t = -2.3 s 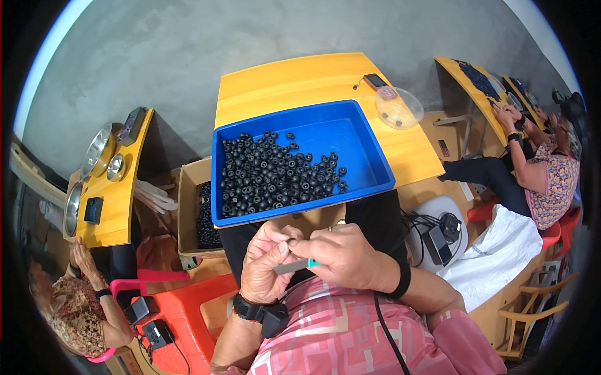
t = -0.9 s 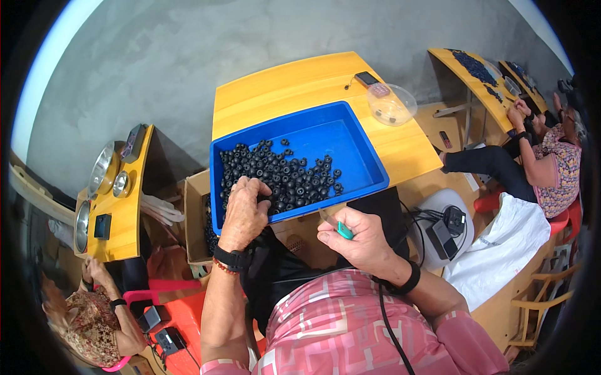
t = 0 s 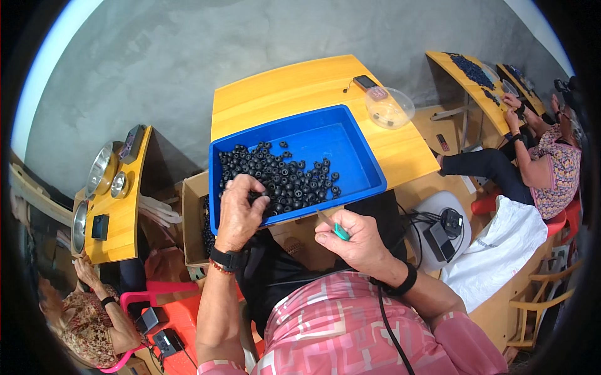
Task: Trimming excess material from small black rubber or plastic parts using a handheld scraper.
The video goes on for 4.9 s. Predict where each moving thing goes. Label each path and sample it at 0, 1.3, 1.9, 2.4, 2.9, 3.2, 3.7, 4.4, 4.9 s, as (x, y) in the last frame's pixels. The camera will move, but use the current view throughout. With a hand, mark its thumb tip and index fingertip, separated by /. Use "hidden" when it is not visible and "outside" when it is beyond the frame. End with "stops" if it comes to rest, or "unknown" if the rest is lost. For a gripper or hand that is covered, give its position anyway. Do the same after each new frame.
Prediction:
green-handled scraper knife: (335, 228) (304, 258) (304, 257) (313, 224) (312, 258) (307, 275) (349, 224) (346, 225) (346, 221)
small black round part: (254, 197) (285, 248) (286, 249) (288, 267) (289, 253) (293, 250) (170, 229) hidden hidden
left hand: (264, 203)/(260, 195) (273, 254)/(275, 246) (273, 255)/(276, 247) (276, 265)/(280, 261) (279, 251)/(280, 248) (283, 251)/(281, 249) (164, 232)/(165, 229) (268, 194)/(270, 178) (265, 211)/(262, 200)
right hand: (317, 237)/(322, 233) (302, 266)/(304, 256) (302, 264)/(306, 257) (319, 227)/(318, 226) (301, 266)/(294, 245) (304, 267)/(295, 256) (324, 236)/(330, 227) (325, 234)/(331, 230) (326, 232)/(331, 224)

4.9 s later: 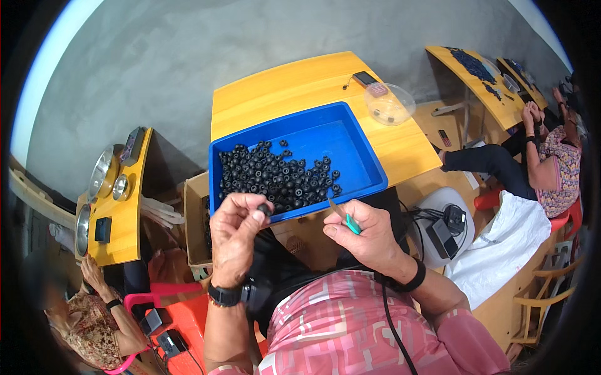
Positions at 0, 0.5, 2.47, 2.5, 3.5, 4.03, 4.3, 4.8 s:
green-handled scraper knife: (347, 219) (318, 246) (326, 240) (326, 237) (308, 253) (308, 253) (306, 254) (322, 227)
small black round part: (264, 210) (286, 242) (303, 256) (304, 255) (292, 247) (292, 247) (291, 249) (292, 253)
left hand: (264, 211)/(261, 200) (285, 248)/(283, 232) (292, 253)/(293, 251) (292, 253)/(293, 251) (279, 252)/(284, 245) stops
right hand: (326, 231)/(331, 223) (302, 256)/(305, 242) (308, 251)/(315, 243) (308, 250)/(316, 241) (305, 261)/(311, 251) (306, 259)/(311, 252) (306, 258)/(310, 252) (318, 235)/(318, 225)

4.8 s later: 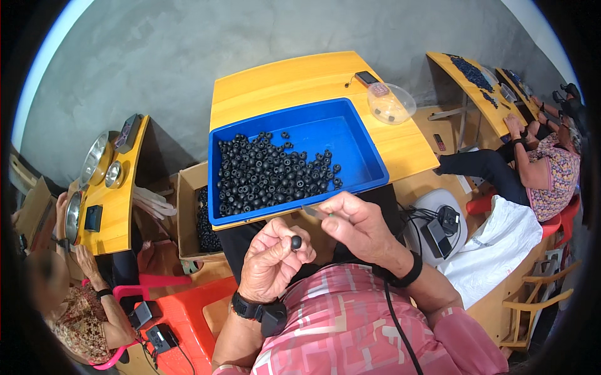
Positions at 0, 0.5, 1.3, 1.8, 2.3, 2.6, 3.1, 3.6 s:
green-handled scraper knife: (326, 217) (315, 259) (343, 217) (341, 218) (342, 215) (350, 208) (344, 216) (333, 239)
small black round part: hidden hidden hidden hidden hidden hidden (273, 213) (304, 240)
left hand: (285, 240)/(287, 236) (289, 237)/(290, 234) (186, 202)/(176, 192) (274, 202)/(277, 198) (268, 201)/(274, 198) (265, 202)/(276, 196) (262, 211)/(273, 199) (293, 237)/(298, 232)
right hand: (323, 224)/(321, 215) (315, 257)/(302, 240) (323, 223)/(331, 218) (322, 223)/(330, 217) (321, 221)/(330, 217) (330, 216)/(334, 214) (321, 224)/(324, 218) (312, 250)/(312, 235)

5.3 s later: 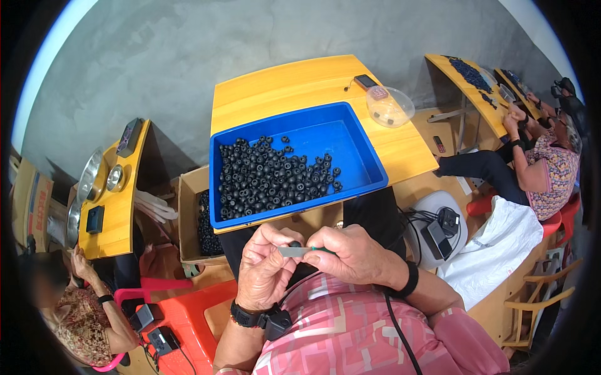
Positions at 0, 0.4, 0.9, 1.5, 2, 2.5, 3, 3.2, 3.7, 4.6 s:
green-handled scraper knife: (310, 250) (322, 217) (321, 263) (355, 224) (377, 199) (369, 181) (403, 139) (372, 183) (382, 124) (359, 108)
small black round part: (295, 245) (292, 252) (299, 249) (182, 216) hidden hidden hidden hidden hidden hidden
small black round part: hidden hidden hidden hidden hidden hidden hidden hidden (248, 205) (340, 234)
left hand: (282, 253)/(282, 242) (283, 252)/(283, 247) (290, 248)/(289, 244) (179, 220)/(177, 216) (231, 208)/(228, 197) (255, 205)/(257, 203) (254, 209)/(256, 204) (253, 208)/(253, 203) (257, 207)/(257, 203) (330, 230)/(345, 232)
right hand: (308, 259)/(315, 250) (326, 224)/(327, 225) (315, 261)/(304, 247) (335, 230)/(338, 221) (352, 201)/(355, 198) (350, 188)/(354, 188) (386, 144)/(385, 147) (358, 193)/(361, 195) (363, 136)/(365, 138) (339, 106)/(339, 112)

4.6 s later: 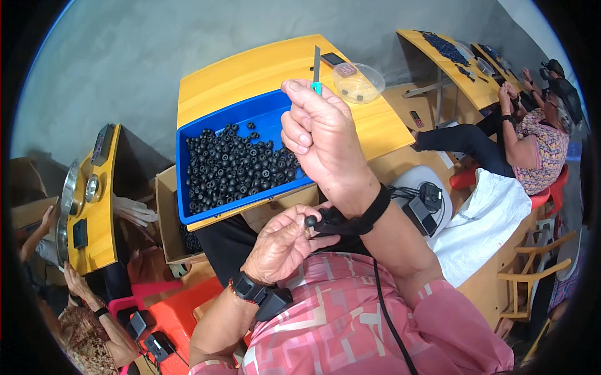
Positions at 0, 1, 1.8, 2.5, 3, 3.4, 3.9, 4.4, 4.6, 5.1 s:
green-handled scraper knife: (316, 83) (284, 91) (266, 169) (276, 135) (279, 146) (275, 143) (207, 274) (218, 193) (254, 162) hidden
small black round part: (310, 221) (324, 212) hidden hidden hidden hidden hidden hidden hidden hidden
left hand: (299, 218)/(316, 218) (316, 211)/(331, 204) (318, 223)/(334, 223) (351, 228)/(338, 215) (352, 249)/(346, 230) (356, 264)/(360, 221) (317, 275)/(330, 247) (315, 253)/(326, 227) (324, 256)/(335, 229) (385, 256)/(395, 225)
right hand: (294, 84)/(294, 90) (275, 103)/(279, 105) (272, 173)/(275, 165) (281, 140)/(288, 133) (280, 152)/(284, 148) (267, 152)/(273, 152) (225, 267)/(229, 255) (217, 207)/(224, 202) (226, 181)/(222, 180) (517, 62)/(521, 98)

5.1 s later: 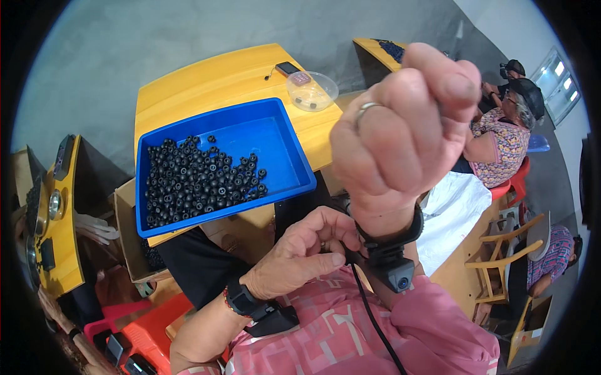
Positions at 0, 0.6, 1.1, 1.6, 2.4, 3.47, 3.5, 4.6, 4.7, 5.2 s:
green-handled scraper knife: hidden hidden hidden (403, 104) (181, 210) (184, 196) (186, 194) (267, 113) (269, 109) (258, 103)
left hand: (347, 256)/(354, 225) (359, 228)/(364, 210) (359, 231)/(355, 221) (348, 228)/(344, 219) (302, 254)/(306, 246) (293, 242)/(286, 247) (291, 241)/(285, 246) (193, 224)/(187, 211) (196, 223)/(188, 210) (293, 230)/(283, 219)
right hand: (467, 67)/(468, 98) (520, 110)/(522, 129) (486, 83)/(495, 113) (427, 55)/(423, 65) (181, 227)/(204, 222) (205, 200)/(212, 195) (205, 199)/(213, 195) (253, 112)/(241, 139) (256, 106)/(242, 130) (251, 91)/(232, 110)

